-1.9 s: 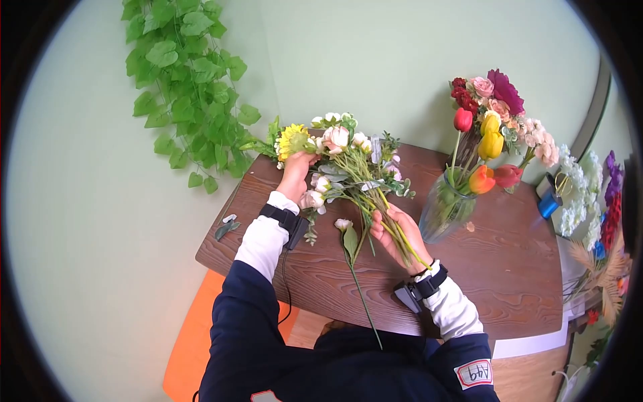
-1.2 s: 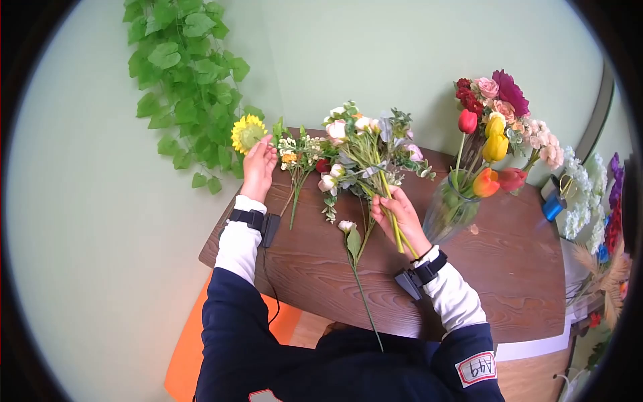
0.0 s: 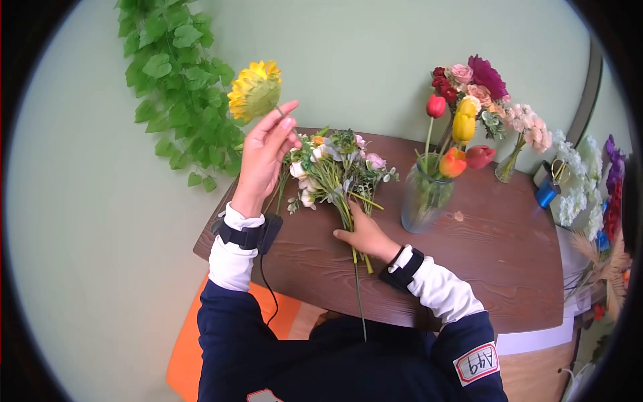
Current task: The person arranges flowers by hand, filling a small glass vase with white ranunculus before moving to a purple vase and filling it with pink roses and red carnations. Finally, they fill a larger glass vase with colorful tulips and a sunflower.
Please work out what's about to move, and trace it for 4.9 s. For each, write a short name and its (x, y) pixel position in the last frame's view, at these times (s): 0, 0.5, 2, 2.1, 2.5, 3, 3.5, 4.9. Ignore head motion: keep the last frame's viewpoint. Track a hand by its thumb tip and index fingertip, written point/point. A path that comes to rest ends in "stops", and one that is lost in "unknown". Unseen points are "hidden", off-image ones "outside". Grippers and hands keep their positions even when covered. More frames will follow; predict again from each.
yellow sunflower: (256, 92) (327, 76) (337, 77) (320, 45) (286, 9) (379, 14) (415, 38) (378, 125)
left hand: (289, 120)/(295, 104) (379, 116)/(379, 97) (384, 113)/(388, 113) (368, 95)/(372, 93) (339, 43)/(340, 37) (397, 53)/(400, 49) (416, 78)/(420, 78) (421, 161)/(422, 143)
right hand: (337, 232)/(348, 205) (376, 207)/(370, 197) (403, 204)/(394, 199) (406, 206)/(397, 199) (412, 224)/(401, 215) (445, 217)/(436, 209) (465, 194)/(458, 189) unknown

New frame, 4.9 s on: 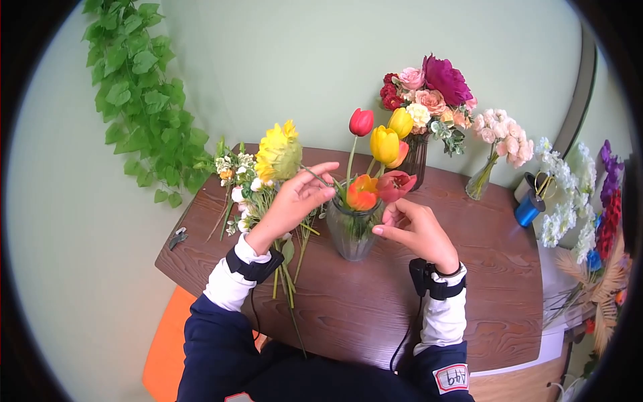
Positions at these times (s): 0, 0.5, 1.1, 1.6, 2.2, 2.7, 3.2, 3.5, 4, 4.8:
yellow sunflower: (279, 153) (277, 163) (282, 156) (281, 161) (278, 204) (310, 186) (320, 157) (297, 131) (286, 120) (274, 124)
large clear glass vase with tulips: (353, 226) (353, 226) (353, 226) (353, 226) (341, 209) (336, 198) (333, 180) (325, 161) (314, 152) (289, 152)
red tulip: (361, 123) (361, 123) (361, 123) (361, 123) (293, 125) (292, 116) (301, 99) (300, 89) (295, 84) (272, 89)
orange tulip: (363, 192) (363, 192) (363, 192) (363, 192) (357, 166) (354, 142) (350, 124) (340, 113) (329, 107) (298, 111)
left hand: (330, 190)/(337, 168) (330, 200)/(335, 179) (320, 171)/(322, 173) (330, 183)/(336, 175) (353, 237)/(311, 182) (318, 205)/(317, 183) (291, 206)/(294, 196) (290, 206)/(292, 198) (285, 207)/(286, 201) (281, 206)/(280, 201)

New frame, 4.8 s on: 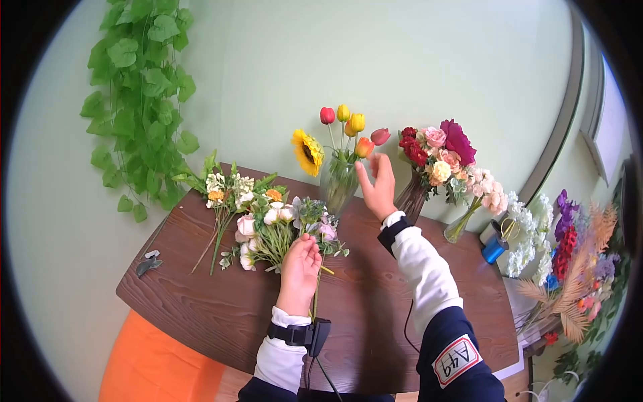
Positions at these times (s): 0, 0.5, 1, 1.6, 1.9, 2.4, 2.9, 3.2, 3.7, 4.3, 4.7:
yellow sunflower: (307, 152) (323, 144) (355, 133) (336, 141) (322, 154) (315, 152) (322, 125) (354, 117) (367, 120) (373, 118) (381, 117)
right hand: (354, 168)/(372, 157) (329, 152)/(340, 137) (360, 134)/(369, 122) (348, 142)/(357, 128) (358, 132)/(359, 130) (335, 146)/(330, 135) (334, 144)/(340, 142) (347, 139)/(354, 142) (355, 137)/(363, 141) (359, 135)/(367, 136) (366, 131)/(374, 136)

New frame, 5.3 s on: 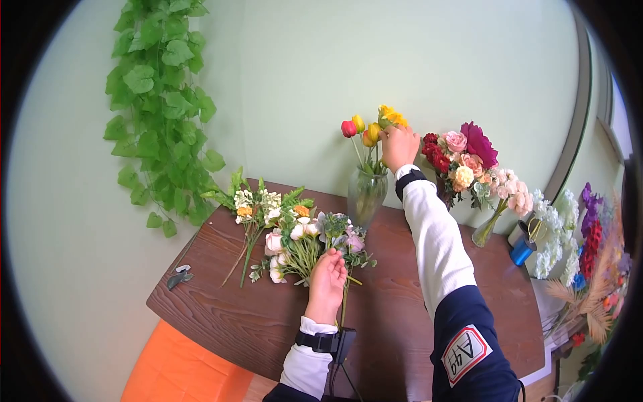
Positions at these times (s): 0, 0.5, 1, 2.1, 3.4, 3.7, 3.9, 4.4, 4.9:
yellow sunflower: (392, 119) (392, 124) (394, 128) (372, 143) (379, 144) (390, 152) (409, 166) (471, 219) (490, 227)
large clear glass vase with tulips: (366, 197) (366, 197) (367, 198) (358, 193) (358, 194) (369, 200) (381, 216) (411, 267) (415, 286)
red tulip: (349, 129) (349, 129) (349, 128) (402, 142) (404, 140) (416, 148) (435, 157) (440, 170) (447, 188)
orange tulip: (386, 159) (386, 159) (389, 157) (393, 155) (398, 155) (410, 163) (429, 177) (414, 221) (437, 248)
left hand: (335, 256)/(331, 250) (336, 256)/(332, 251) (334, 255)/(332, 250) (336, 256)/(333, 250) (336, 255)/(333, 250) (335, 256)/(334, 247) (332, 255)/(330, 243) (378, 251)/(375, 231) (419, 216)/(422, 213)
right hand: (383, 133)/(387, 135) (394, 133)/(399, 135) (366, 195)/(383, 169) (341, 188)/(379, 172) (348, 192)/(378, 174) (357, 200)/(385, 182) (370, 216)/(402, 194) (405, 274)/(431, 229) (426, 299)/(426, 240)

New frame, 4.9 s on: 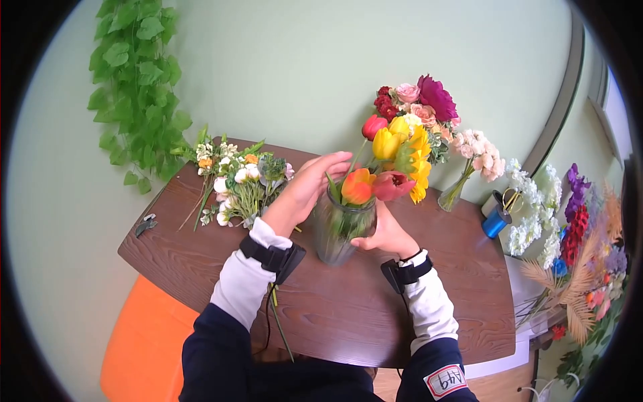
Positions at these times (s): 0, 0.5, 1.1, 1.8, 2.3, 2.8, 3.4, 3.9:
yellow sunflower: (415, 163) (403, 148) (403, 148) (403, 148) (403, 148) (403, 154) (353, 146) (355, 151)
red tulip: (374, 127) (340, 120) (338, 119) (363, 123) (363, 123) (382, 122) (420, 153) (420, 149)
orange tulip: (358, 186) (357, 184) (357, 184) (341, 166) (342, 169) (341, 163) (384, 186) (384, 185)
left hand: (336, 151)/(350, 153) (337, 168)/(339, 157) (335, 165)/(337, 160) (338, 188)/(324, 166) (338, 189)/(326, 163) (342, 181)/(326, 161) (323, 184)/(326, 176) (328, 187)/(328, 175)

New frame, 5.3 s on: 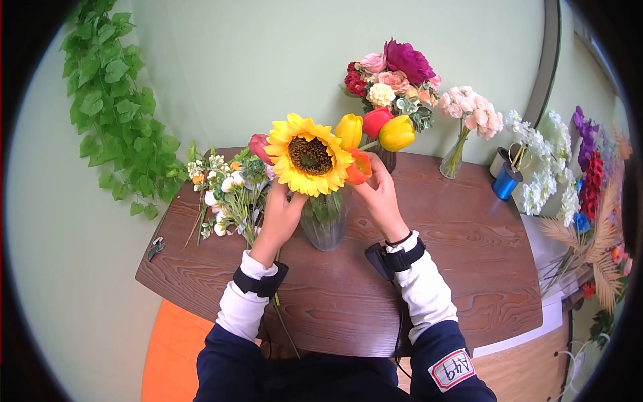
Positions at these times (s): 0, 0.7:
orange tulip: (358, 167) (358, 151)
left hand: (309, 188)/(303, 169) (336, 194)/(322, 170)

